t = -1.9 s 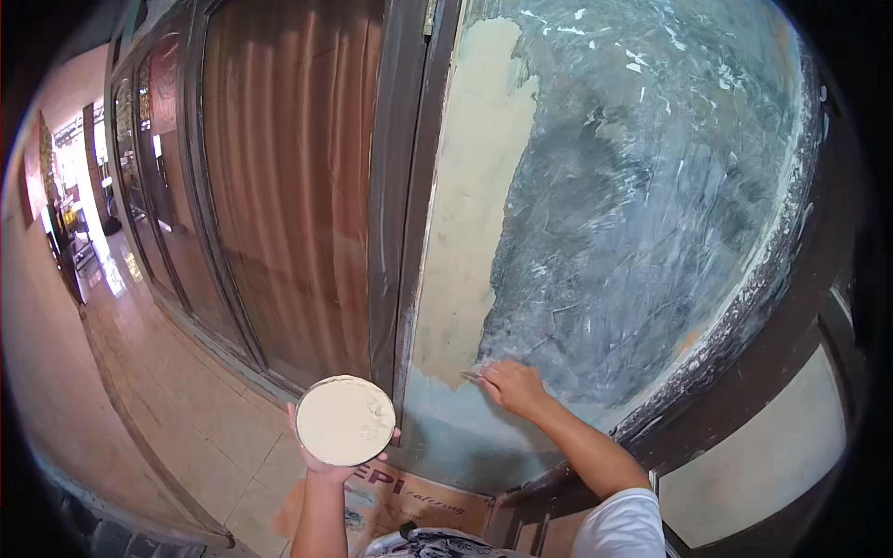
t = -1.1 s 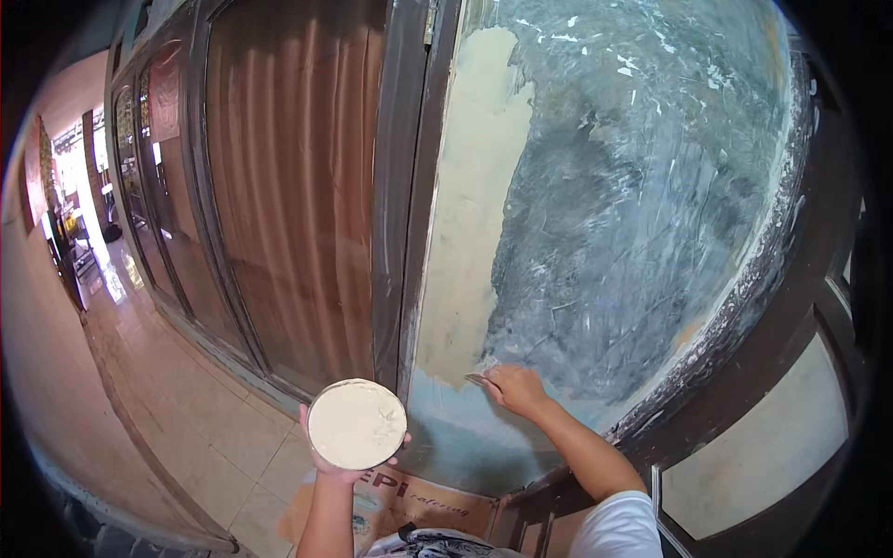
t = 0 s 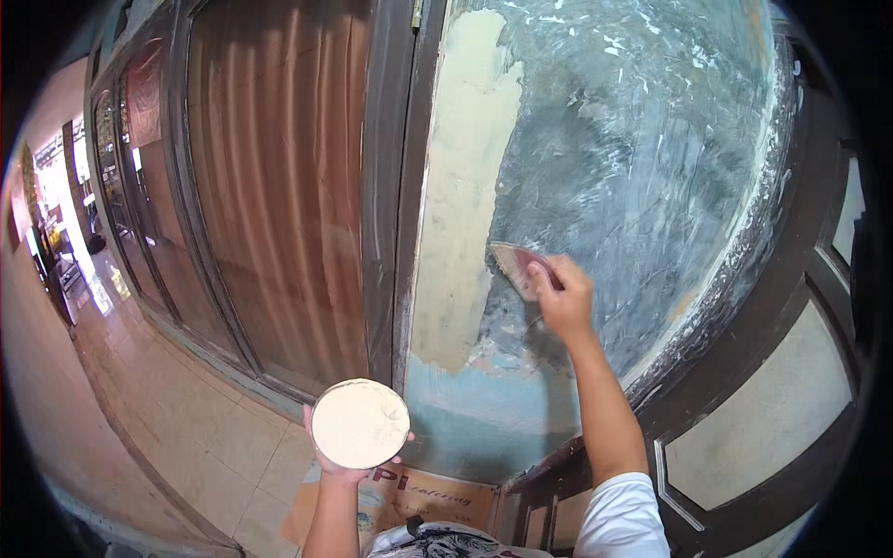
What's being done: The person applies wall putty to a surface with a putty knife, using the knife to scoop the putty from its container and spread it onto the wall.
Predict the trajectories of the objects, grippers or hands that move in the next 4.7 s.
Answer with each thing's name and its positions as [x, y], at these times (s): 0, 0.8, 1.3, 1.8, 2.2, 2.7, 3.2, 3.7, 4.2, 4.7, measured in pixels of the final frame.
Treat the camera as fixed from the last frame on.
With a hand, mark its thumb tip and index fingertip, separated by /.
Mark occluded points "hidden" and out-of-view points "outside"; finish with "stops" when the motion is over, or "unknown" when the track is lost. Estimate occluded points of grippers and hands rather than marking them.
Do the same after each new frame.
round tin of cream putty: [360, 424] [354, 419] [352, 420] [360, 415] [392, 392] [410, 396] [419, 399] [428, 403] [429, 408] [410, 402]
red plastic putty scraper: [520, 268] [508, 280] [515, 281] [537, 277] [482, 351] [497, 349] [498, 345] [497, 348] [501, 339] [527, 255]
left hand: [303, 403]/[369, 385] [299, 398]/[365, 379] [296, 401]/[359, 383] [302, 393]/[371, 376] [329, 357]/[415, 347] [343, 354]/[433, 348] [351, 355]/[443, 353] [362, 358]/[454, 360] [362, 367]/[427, 358] [346, 365]/[417, 357]
right hand: [532, 268]/[535, 269] [512, 292]/[515, 287] [510, 291]/[514, 286] [550, 286]/[555, 277] [513, 378]/[495, 369] [523, 385]/[508, 370] [522, 385]/[512, 371] [521, 386]/[511, 371] [526, 356]/[519, 344] [527, 251]/[549, 230]

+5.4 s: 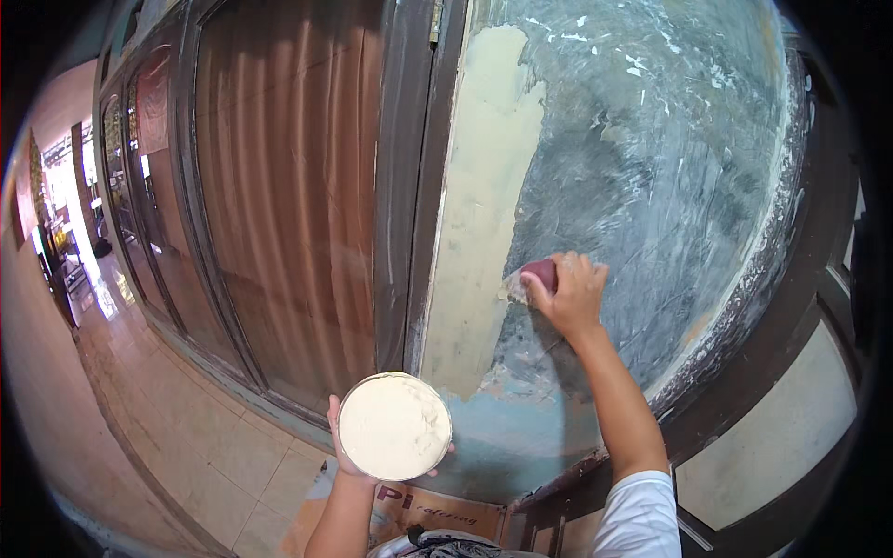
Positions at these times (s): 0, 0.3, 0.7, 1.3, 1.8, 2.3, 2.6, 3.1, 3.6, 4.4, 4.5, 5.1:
round tin of cream putty: [395, 427] [396, 429] [383, 432] [383, 435] [381, 438] [377, 441] [374, 441] [379, 438] [382, 441] [390, 443] [394, 441] [436, 443]
red plastic putty scraper: [532, 279] [528, 285] [528, 307] [536, 263] [519, 287] [523, 280] [531, 277] [536, 268] [528, 287] [530, 280] [551, 265] [503, 411]
left hand: [329, 392]/[413, 383] [328, 395]/[413, 384] [316, 404]/[395, 386] [317, 409]/[387, 389] [309, 419]/[382, 390] [304, 419]/[378, 392] [303, 421]/[376, 392] [307, 416]/[385, 392] [312, 417]/[392, 395] [319, 418]/[402, 398] [324, 415]/[403, 395] [379, 411]/[455, 404]
right hand: [524, 278]/[550, 260] [524, 286]/[546, 265] [537, 302]/[545, 285] [550, 251]/[556, 241] [528, 277]/[534, 266] [535, 263]/[542, 255] [542, 261]/[550, 253] [540, 260]/[549, 250] [547, 264]/[556, 258] [532, 275]/[538, 267] [566, 243]/[578, 237] [500, 388]/[499, 386]

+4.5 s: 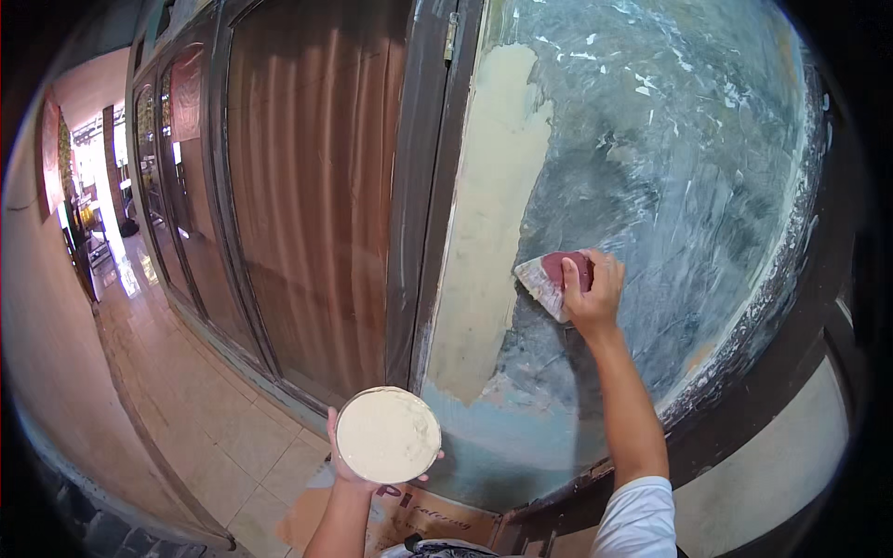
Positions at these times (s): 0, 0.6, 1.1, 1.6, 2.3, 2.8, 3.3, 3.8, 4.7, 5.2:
round tin of cream putty: [388, 435] [428, 441] [454, 429] [453, 406] [461, 415] [463, 417] [478, 420] [488, 420] [391, 410] [387, 404]
red plastic putty scraper: [551, 280] [500, 419] [510, 428] [548, 407] [538, 430] [531, 434] [525, 430] [555, 408] [540, 303] [535, 299]
left hand: [325, 404]/[401, 393] [377, 405]/[450, 407] [415, 391]/[480, 401] [404, 366]/[478, 381] [414, 371]/[485, 385] [421, 373]/[489, 390] [440, 375]/[504, 393] [441, 374]/[515, 388] [338, 374]/[413, 373] [336, 373]/[399, 366]
right hand: [567, 259]/[579, 255] [499, 396]/[499, 394] [511, 413]/[504, 410] [565, 424]/[562, 413] [552, 465]/[532, 448] [545, 468]/[528, 451] [538, 462]/[524, 447] [571, 428]/[563, 417] [539, 299]/[561, 279] [528, 301]/[551, 282]

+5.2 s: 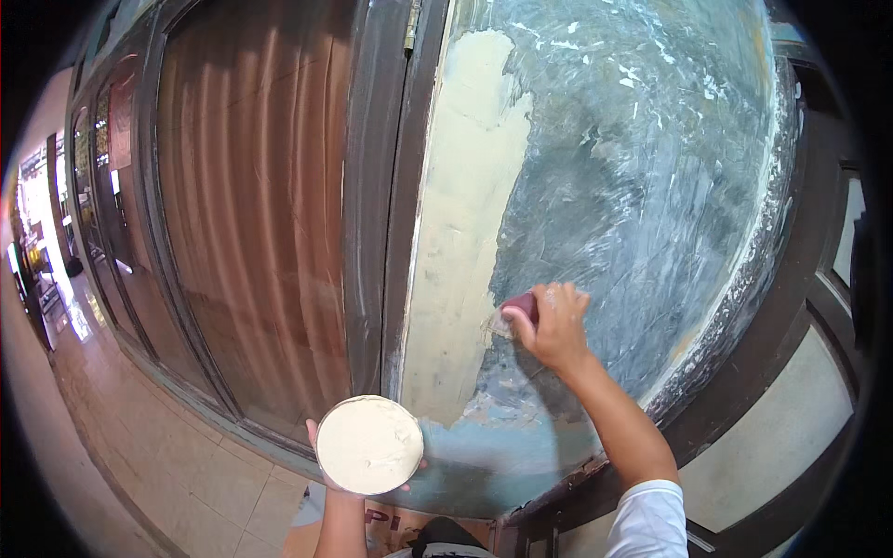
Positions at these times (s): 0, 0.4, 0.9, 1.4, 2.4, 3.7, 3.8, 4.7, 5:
round tin of cream putty: [368, 445] [369, 444] [366, 443] [370, 448] [377, 450] [348, 453] stops
red plastic putty scraper: [515, 311] [526, 300] [511, 315] [515, 305] [522, 278] [510, 310] [500, 328] [523, 259] [496, 332]
left hand: [305, 418]/[374, 402] [307, 421]/[371, 403] [305, 416]/[374, 401] [306, 424]/[368, 405] [315, 427]/[384, 410] [282, 426]/[353, 406] stops
right hand: [508, 313]/[530, 291] [516, 300]/[541, 283] [508, 307]/[532, 292] [511, 297]/[535, 283] [512, 279]/[532, 265] [512, 289]/[530, 273] [500, 308]/[515, 291] [508, 276]/[526, 259] [499, 316]/[516, 297]

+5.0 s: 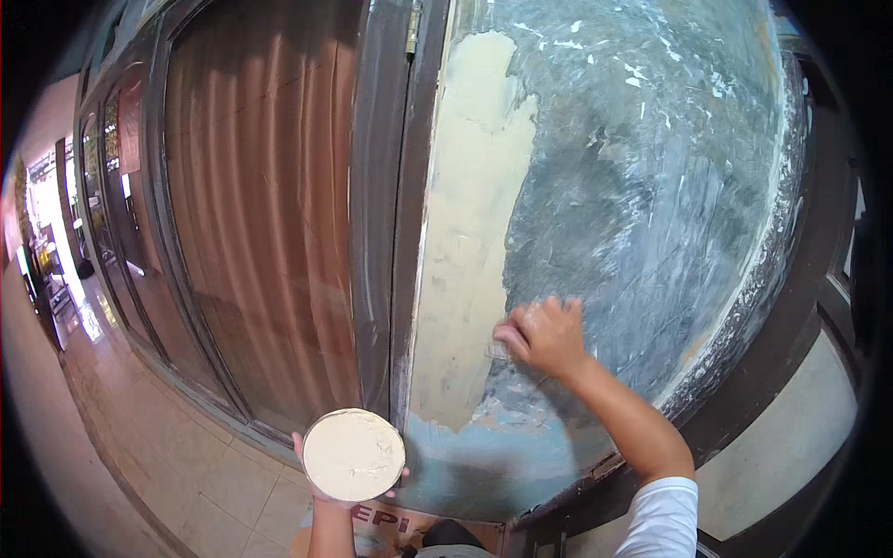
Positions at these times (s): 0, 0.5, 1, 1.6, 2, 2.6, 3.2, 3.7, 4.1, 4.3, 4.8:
round tin of cream putty: [353, 455] [404, 431] [459, 422] [492, 399] [509, 409] [494, 399] [382, 382] [371, 382] [371, 391] [370, 392] [353, 398]
red plastic putty scraper: [504, 338] [521, 365] [575, 361] [609, 370] [610, 376] [580, 351] [529, 270] [538, 247] [527, 273] [542, 247] [520, 282]
left hand: [291, 431]/[361, 413] [330, 397]/[414, 384] [384, 372]/[486, 368] [415, 352]/[521, 346] [436, 368]/[526, 354] [415, 352]/[521, 347] [309, 348]/[403, 335] [301, 349]/[392, 336] [298, 356]/[390, 341] [296, 359]/[388, 345] [277, 363]/[372, 348]
right hand: [507, 321]/[524, 302] [512, 331]/[516, 315] [588, 349]/[586, 328] [634, 402]/[615, 389] [639, 401]/[624, 393] [618, 364]/[605, 354] [528, 268]/[551, 244] [529, 250]/[557, 229] [526, 262]/[554, 242] [527, 255]/[554, 233] [516, 271]/[544, 250]

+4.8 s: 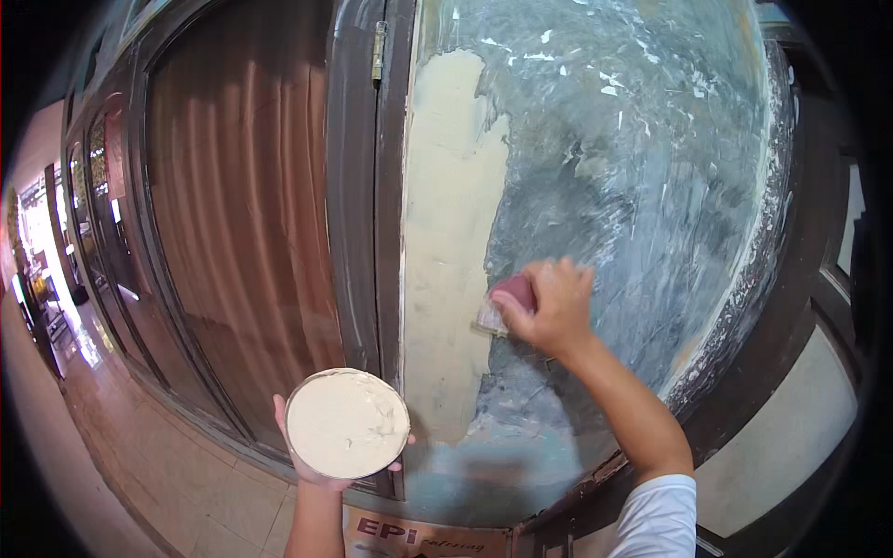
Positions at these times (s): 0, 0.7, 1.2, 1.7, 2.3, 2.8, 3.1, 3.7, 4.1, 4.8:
round tin of cream putty: [347, 424] [346, 424] [343, 421] [344, 430] [346, 436] [353, 435] [361, 431] [446, 409] [505, 419] [529, 438]
red plastic putty scraper: [505, 303] [521, 276] [507, 290] [525, 237] [514, 284] [538, 217] [522, 245] [567, 354] [637, 382] [646, 389]
left hand: [272, 394]/[362, 375] [269, 396]/[357, 375] [268, 396]/[356, 373] [271, 404]/[353, 380] [274, 409]/[356, 389] [280, 407]/[364, 389] [291, 401]/[375, 384] [356, 371]/[474, 352] [415, 379]/[530, 357] [437, 398]/[553, 376]
right hand: [501, 292]/[528, 269] [521, 262]/[548, 243] [500, 287]/[525, 262] [513, 236]/[544, 218] [509, 274]/[532, 250] [522, 211]/[553, 197] [514, 242]/[547, 225] [599, 378]/[582, 367] [643, 424]/[637, 412] [654, 434]/[643, 422]

